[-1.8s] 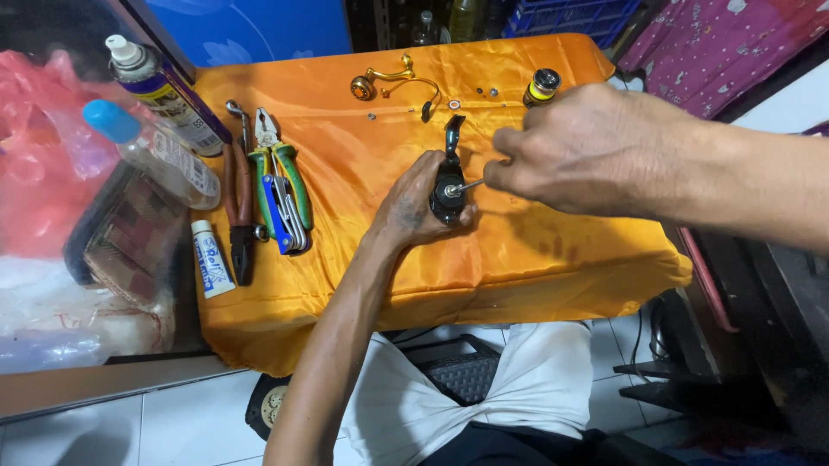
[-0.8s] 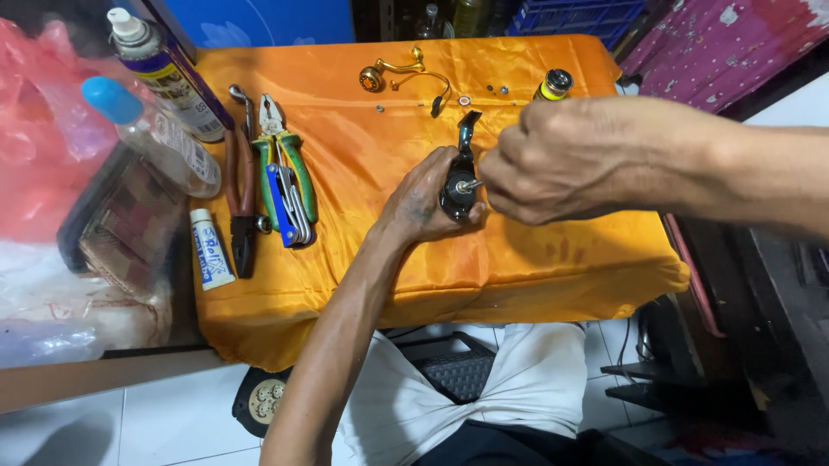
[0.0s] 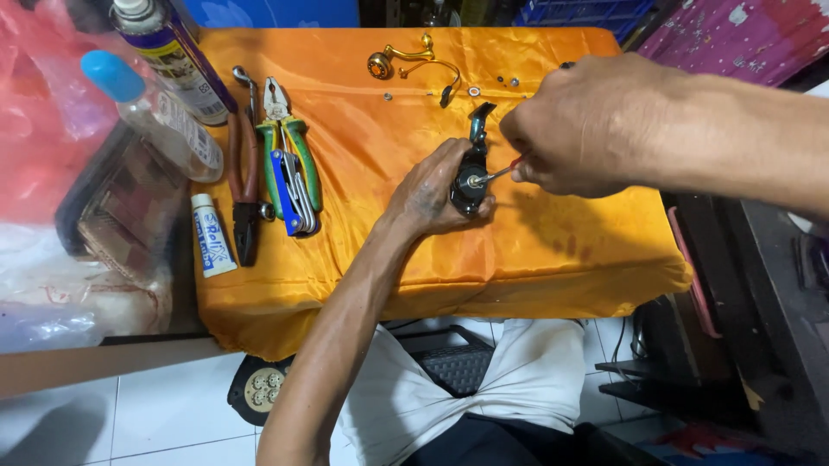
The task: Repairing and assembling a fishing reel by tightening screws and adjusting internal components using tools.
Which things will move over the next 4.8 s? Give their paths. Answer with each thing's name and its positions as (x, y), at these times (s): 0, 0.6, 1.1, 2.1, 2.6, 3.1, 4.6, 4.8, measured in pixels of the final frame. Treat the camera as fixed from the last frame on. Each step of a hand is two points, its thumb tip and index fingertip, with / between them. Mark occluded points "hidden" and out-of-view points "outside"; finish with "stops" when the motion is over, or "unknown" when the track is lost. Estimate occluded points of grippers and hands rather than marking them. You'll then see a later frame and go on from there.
black fishing reel body: (471, 177) (470, 179) (469, 179) (470, 179) (468, 177) (474, 195) (466, 175) (462, 175)
red-handled screwdriver: (513, 167) (514, 166) (504, 169) (505, 176) (500, 170) (338, 154) (233, 192) (233, 192)
red-handled pliers: (245, 195) (245, 195) (245, 195) (245, 195) (245, 195) (245, 195) (251, 121) (219, 99)
right hand: (514, 171)/(540, 155) (524, 172)/(543, 156) (550, 136)/(558, 156) (518, 176)/(565, 164) (522, 168)/(545, 155) (365, 171)/(370, 150) (231, 198)/(231, 187) (210, 190)/(203, 174)

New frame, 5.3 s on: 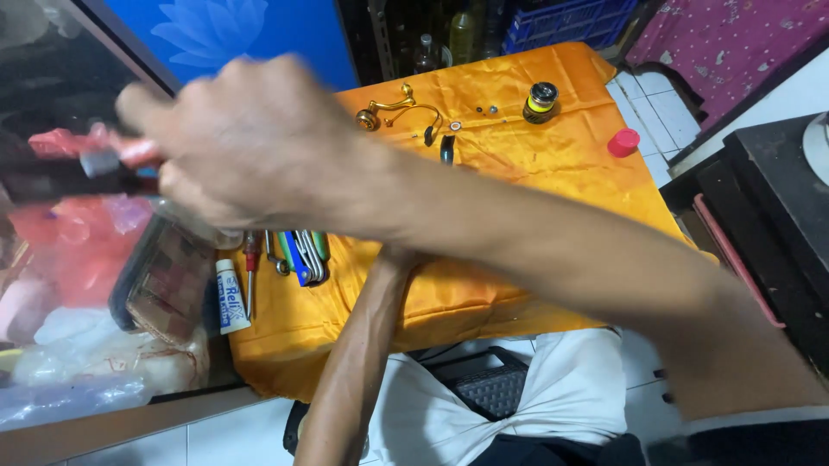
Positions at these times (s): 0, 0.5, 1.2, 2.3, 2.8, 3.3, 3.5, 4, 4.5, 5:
black fishing reel body: (448, 153) (446, 211) (436, 201) (438, 204) (440, 209) (441, 215) (441, 214) (437, 207) stops
red-handled pliers: (123, 168) (647, 129) (522, 225) (511, 232) (512, 230) (518, 209) (515, 203) (513, 226) (506, 232) (507, 233)
left hand: (476, 226)/(453, 223) (473, 222)/(449, 198) (466, 207)/(436, 183) (466, 202)/(436, 186) (467, 210)/(439, 192) (467, 224)/(443, 195) (464, 221)/(440, 196) (454, 216)/(432, 190) (457, 197)/(430, 184) (457, 205)/(431, 187)
right hand: (181, 143)/(178, 124) (653, 186)/(617, 124) (535, 245)/(526, 229) (526, 261)/(516, 237) (524, 246)/(523, 232) (524, 229)/(531, 195) (517, 221)/(529, 185) (524, 252)/(517, 206) (521, 257)/(513, 227) (519, 245)/(516, 222)

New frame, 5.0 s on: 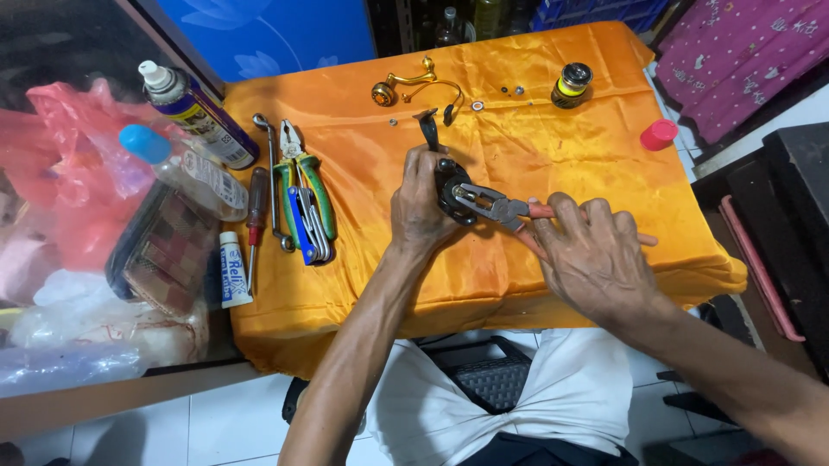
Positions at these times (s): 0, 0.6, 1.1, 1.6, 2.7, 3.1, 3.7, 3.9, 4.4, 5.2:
red-handled pliers: (530, 221) (540, 208) (540, 203) (534, 223) (536, 223) (534, 218) (530, 217) (528, 220) (527, 223) (533, 217)
left hand: (476, 188)/(450, 167) (479, 208)/(459, 172) (474, 206)/(461, 178) (479, 197)/(459, 173) (487, 202)/(463, 182) (478, 205)/(454, 170) (473, 190)/(449, 166) (485, 188)/(453, 160) (473, 187)/(447, 160) (482, 192)/(453, 169)
right hand: (540, 235)/(538, 211) (537, 223)/(567, 199) (545, 214)/(561, 186) (528, 240)/(545, 201) (535, 234)/(562, 211) (532, 236)/(550, 199) (539, 243)/(541, 200) (545, 257)/(543, 218) (541, 261)/(541, 228) (549, 236)/(567, 224)

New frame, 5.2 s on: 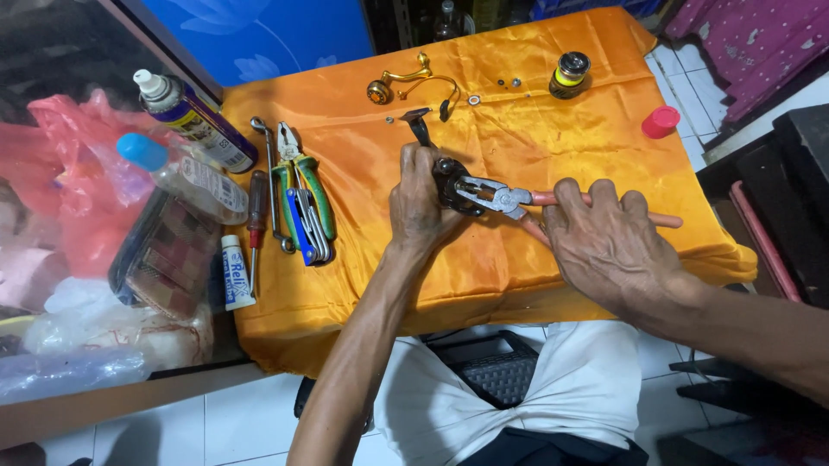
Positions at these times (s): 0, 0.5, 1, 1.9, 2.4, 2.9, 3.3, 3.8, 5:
black fishing reel body: (449, 181) (453, 188) (453, 192) (462, 196) (466, 200) (465, 203) (454, 182) (462, 172) (479, 144)
red-handled pliers: (534, 210) (533, 206) (538, 198) (540, 205) (543, 209) (540, 208) (570, 186) (297, 258) (279, 204)
left hand: (480, 186)/(450, 164) (488, 194)/(452, 167) (474, 199)/(462, 172) (475, 214)/(472, 176) (476, 212)/(479, 171) (484, 219)/(478, 187) (473, 189)/(467, 161) (437, 140)/(445, 130) (498, 164)/(483, 127)
right hand: (550, 229)/(568, 216) (544, 226)/(570, 200) (549, 209)/(571, 170) (542, 221)/(585, 195) (567, 215)/(592, 206) (548, 225)/(591, 195) (611, 223)/(584, 188) (301, 230)/(317, 235) (526, 92)/(504, 73)

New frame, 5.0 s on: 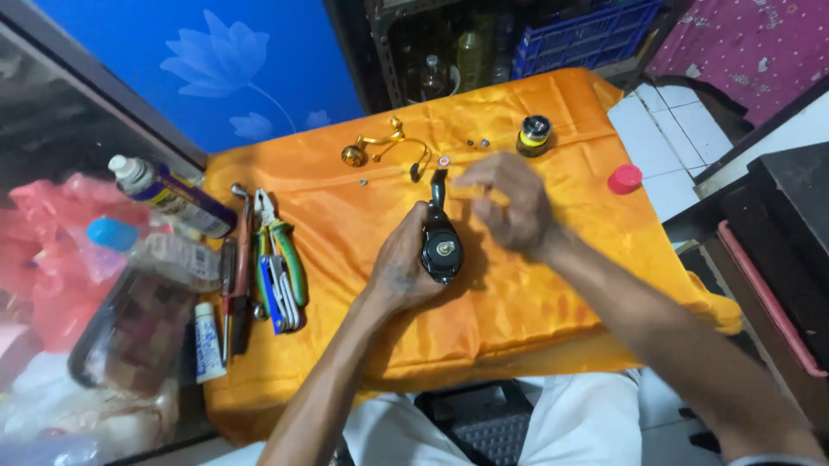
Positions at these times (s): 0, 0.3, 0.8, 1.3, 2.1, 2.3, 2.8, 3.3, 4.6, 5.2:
black fishing reel body: (440, 243) (457, 220) (457, 235) (458, 240) (471, 188) (457, 198) (448, 202) (450, 203) (443, 214) (448, 212)
left hand: (460, 262)/(442, 228) (474, 247)/(452, 189) (470, 257)/(422, 169) (464, 246)/(419, 171) (426, 197)/(439, 186) (418, 191)/(438, 177) (434, 201)/(445, 201) (435, 204)/(444, 206) (408, 188)/(446, 226) (420, 204)/(435, 216)
right hand: (474, 204)/(456, 182) (445, 268)/(460, 179) (444, 275)/(451, 204) (442, 274)/(455, 207) (495, 197)/(489, 162) (480, 209)/(472, 170) (476, 211)/(469, 177) (471, 206)/(464, 178) (461, 227)/(464, 179) (456, 226)/(463, 188)

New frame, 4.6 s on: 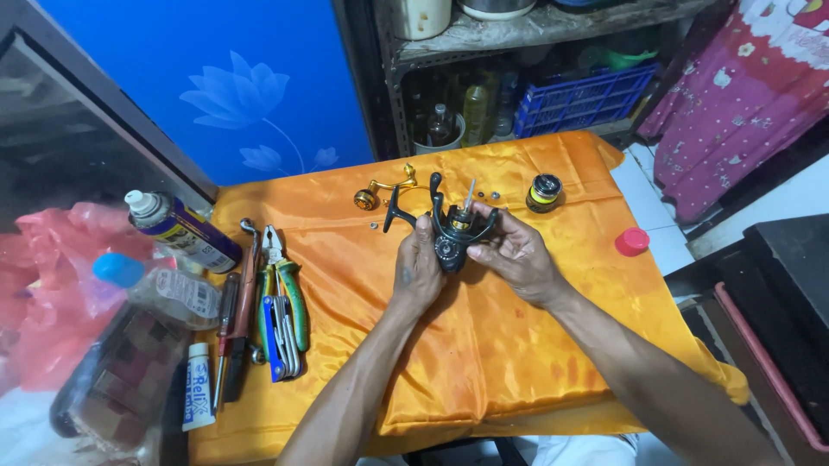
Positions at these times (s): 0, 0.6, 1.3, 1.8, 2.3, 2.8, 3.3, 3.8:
black fishing reel body: (452, 237) (458, 235) (455, 238) (456, 238) (460, 228) (459, 244) (464, 239) (435, 220)
left hand: (420, 210)/(455, 250) (430, 225)/(443, 238) (423, 223)/(441, 251) (427, 211)/(456, 244) (432, 218)/(451, 234) (425, 223)/(464, 226) (451, 223)/(460, 232) (408, 219)/(434, 224)
right hand: (469, 252)/(475, 204) (465, 251)/(474, 213) (464, 252)/(472, 215) (473, 240)/(480, 207) (481, 237)/(492, 198) (458, 276)/(478, 245) (476, 263)/(501, 219) (476, 251)/(481, 208)

